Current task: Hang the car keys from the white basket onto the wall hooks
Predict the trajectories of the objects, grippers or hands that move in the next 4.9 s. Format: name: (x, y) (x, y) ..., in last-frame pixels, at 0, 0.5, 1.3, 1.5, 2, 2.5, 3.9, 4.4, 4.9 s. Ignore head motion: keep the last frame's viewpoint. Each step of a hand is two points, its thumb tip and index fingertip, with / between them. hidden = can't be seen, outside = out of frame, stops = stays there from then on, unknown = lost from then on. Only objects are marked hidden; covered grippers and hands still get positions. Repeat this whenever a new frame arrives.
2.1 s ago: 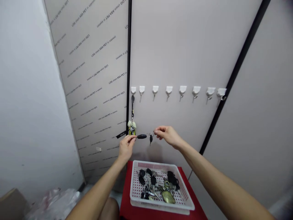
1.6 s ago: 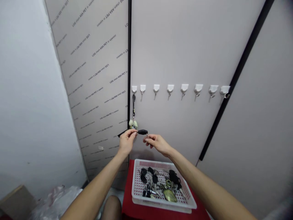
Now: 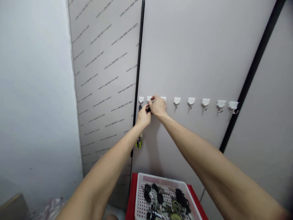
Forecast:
black oval-headed keys on a ring: (149, 109) (149, 114) stops
bunch of several black-headed keys: (158, 194) (158, 194) (158, 194) (161, 197) (160, 187) (160, 185) (163, 184) (161, 160) (162, 110)
left hand: (150, 113)/(150, 106) (149, 125)/(149, 118) (152, 189)/(153, 188) (153, 190)/(152, 191) (153, 181)/(154, 182) (157, 178)/(158, 177) (162, 182)/(164, 181) (159, 155)/(161, 151) (160, 116)/(162, 109)
right hand: (151, 102)/(151, 101) (152, 120)/(151, 114) (164, 198)/(158, 189) (165, 199)/(162, 198) (167, 191)/(164, 189) (163, 188)/(161, 186) (168, 182)/(165, 183) (163, 154)/(163, 157) (165, 105)/(163, 107)

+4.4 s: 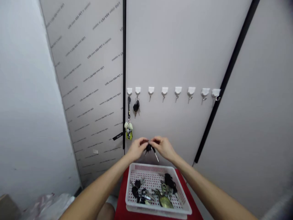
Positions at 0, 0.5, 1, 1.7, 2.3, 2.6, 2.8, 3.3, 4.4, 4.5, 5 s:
bunch of several black-headed keys: (150, 149) (150, 101) (150, 105) stops
small set of round black-headed keys: (138, 184) (138, 184) (138, 184) (146, 171) (150, 172) (150, 176) (151, 173) (160, 128) (163, 104) stops
black keys with silver clasp: (143, 198) (143, 198) (143, 198) (143, 198) (143, 198) (143, 198) (143, 198) (143, 198) (143, 198) (149, 194) (146, 190)
left hand: (147, 144)/(149, 141) (147, 106)/(149, 99) (144, 153)/(147, 147) (146, 169)/(146, 165) (152, 170)/(149, 168) (152, 173)/(151, 169) (152, 171)/(152, 168) (156, 126)/(156, 122) (152, 193)/(153, 186) (151, 200)/(152, 193) (145, 175)/(146, 175)
right hand: (150, 143)/(150, 146) (152, 95)/(150, 98) (152, 141)/(149, 140) (149, 183)/(148, 179) (154, 173)/(151, 170) (155, 176)/(151, 176) (155, 175)/(154, 176) (162, 123)/(164, 123) (154, 189)/(151, 183) (155, 198)/(152, 190) (155, 187)/(153, 182)

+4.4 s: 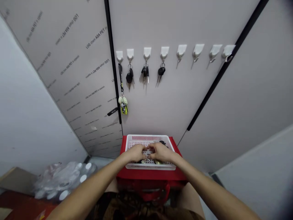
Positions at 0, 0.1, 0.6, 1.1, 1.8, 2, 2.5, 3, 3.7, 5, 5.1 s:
black keys with silver clasp: (146, 156) (145, 157) (143, 153) (141, 152) (157, 112) (167, 86) (176, 74) (173, 82) stops
black keys with linked metal rings: (134, 155) (134, 155) (134, 155) (134, 155) (134, 155) (134, 155) (134, 155) (134, 155) (144, 148) (156, 148) (156, 147)
left hand: (147, 155)/(149, 150) (146, 161)/(147, 155) (141, 143)/(142, 143) (142, 143)/(142, 142) (159, 117)/(159, 112) (166, 93)/(165, 83) (174, 81)/(179, 72) (154, 133)/(156, 127) (140, 150)/(143, 148) (152, 144)/(152, 146) (152, 142)/(151, 144)
right hand: (150, 153)/(147, 148) (151, 159)/(148, 153) (151, 151)/(148, 148) (142, 150)/(141, 151) (161, 104)/(158, 108) (172, 74)/(167, 79) (179, 61)/(176, 66) (169, 105)/(166, 101) (153, 154)/(152, 154) (155, 142)/(155, 146) (156, 140)/(155, 143)

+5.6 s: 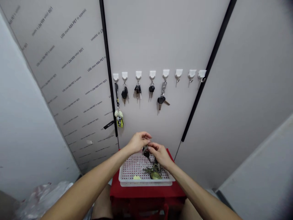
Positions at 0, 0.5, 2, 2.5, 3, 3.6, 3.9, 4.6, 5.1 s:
black keys with linked metal rings: (146, 152) (152, 138) (173, 95) (177, 90) (175, 93) stops
key bunch with brass oval ornament: (154, 174) (154, 174) (154, 174) (154, 174) (154, 174) (154, 174) (152, 168) (144, 148) (155, 131)
left hand: (149, 143)/(151, 139) (154, 132)/(157, 128) (173, 92)/(174, 90) (174, 94)/(176, 90) (167, 118)/(169, 113) (148, 172)/(149, 170) (145, 162)/(146, 161) (142, 141)/(142, 140) (147, 128)/(146, 127)
right hand: (148, 148)/(146, 149) (153, 135)/(152, 134) (176, 91)/(176, 89) (185, 77)/(182, 76) (185, 85)/(181, 83) (156, 169)/(153, 167) (155, 167)/(149, 161) (146, 152)/(145, 149) (164, 124)/(164, 127)

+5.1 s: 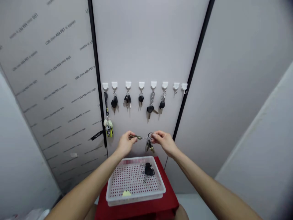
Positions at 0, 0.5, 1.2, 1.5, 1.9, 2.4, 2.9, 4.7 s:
key bunch with brass oval ornament: (144, 141) (171, 105) (173, 106) stops
black key bunch with fob: (149, 169) (149, 169) (149, 169) (147, 168) (145, 169) (154, 145) (187, 99) (183, 101)
left hand: (136, 138)/(136, 137) (165, 106)/(166, 102) (146, 147)/(148, 143) (136, 171)/(138, 167) (136, 172)/(137, 165) (157, 149)/(158, 145) (187, 106)/(186, 99) (146, 168)/(145, 168)
right hand: (153, 134)/(153, 137) (178, 91)/(178, 92) (176, 111)/(174, 106) (149, 167)/(146, 166) (149, 166)/(146, 169) (157, 142)/(156, 141) (190, 94)/(188, 93) (146, 170)/(144, 167)

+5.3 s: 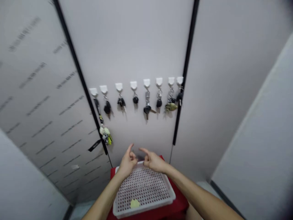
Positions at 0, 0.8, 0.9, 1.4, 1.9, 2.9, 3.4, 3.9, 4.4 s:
lanyard keychain with green and white charms: (104, 128) (104, 128) (104, 128) (105, 130) (92, 118) (126, 188) stops
black oval-headed keys on a ring: (108, 108) (108, 108) (108, 108) (108, 108) (108, 108) (102, 94) (139, 160) (140, 181) (140, 181)
bunch of several black-headed keys: (121, 103) (121, 103) (121, 103) (122, 102) (118, 88) (150, 172) stops
small set of round black-headed keys: (136, 100) (136, 100) (136, 100) (136, 100) (136, 100) (136, 100) (136, 100) (132, 93) (135, 78)
black keys with silver clasp: (147, 108) (147, 108) (147, 108) (147, 108) (147, 108) (147, 108) (147, 108) (147, 100) (152, 159)
left hand: (137, 160)/(134, 143) (135, 126)/(119, 103) (134, 128)/(119, 105) (102, 117)/(100, 116) (85, 93)/(88, 95) (124, 176)/(124, 165) (122, 125)/(122, 120) (133, 96)/(134, 97) (130, 78)/(131, 82)
right hand: (146, 163)/(138, 149) (135, 124)/(143, 98) (133, 126)/(140, 100) (120, 105)/(122, 100) (119, 82)/(122, 90) (104, 89)/(103, 89) (143, 155)/(141, 159) (149, 90)/(148, 94) (152, 153)/(151, 157)

